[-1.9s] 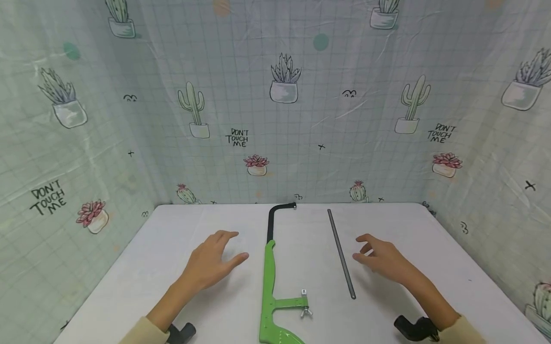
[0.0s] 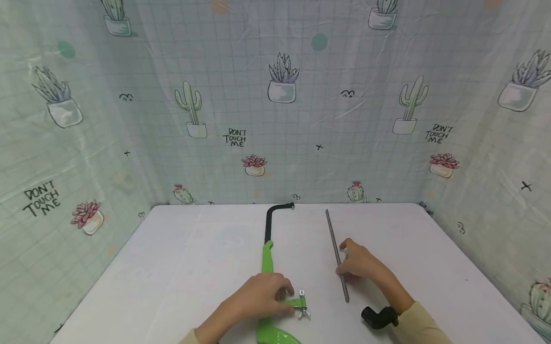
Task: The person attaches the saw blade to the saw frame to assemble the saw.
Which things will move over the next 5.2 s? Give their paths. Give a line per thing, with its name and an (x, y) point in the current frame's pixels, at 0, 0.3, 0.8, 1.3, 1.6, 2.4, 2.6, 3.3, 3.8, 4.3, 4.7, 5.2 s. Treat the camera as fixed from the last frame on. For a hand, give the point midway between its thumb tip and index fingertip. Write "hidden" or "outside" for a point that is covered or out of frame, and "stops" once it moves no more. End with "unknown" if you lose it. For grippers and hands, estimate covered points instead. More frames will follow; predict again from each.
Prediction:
gray metal saw blade: (337, 254) (336, 253) (333, 248) (319, 242) (315, 241) (308, 242) (308, 243) (306, 242) (303, 245) (300, 246) stops
right hand: (338, 261) (337, 263) (332, 258) (323, 252) (318, 252) (311, 255) (311, 256) (310, 255) (308, 262) (305, 266) (302, 268) (300, 269)

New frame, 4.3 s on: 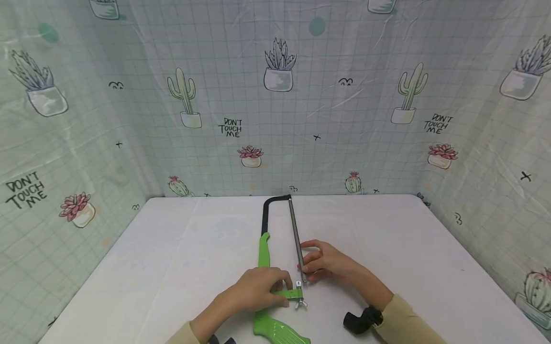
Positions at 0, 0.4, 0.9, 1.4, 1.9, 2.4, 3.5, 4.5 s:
right hand: (301, 258) (298, 260) (297, 261) (297, 262) (298, 263) (299, 276) (305, 315) (304, 314)

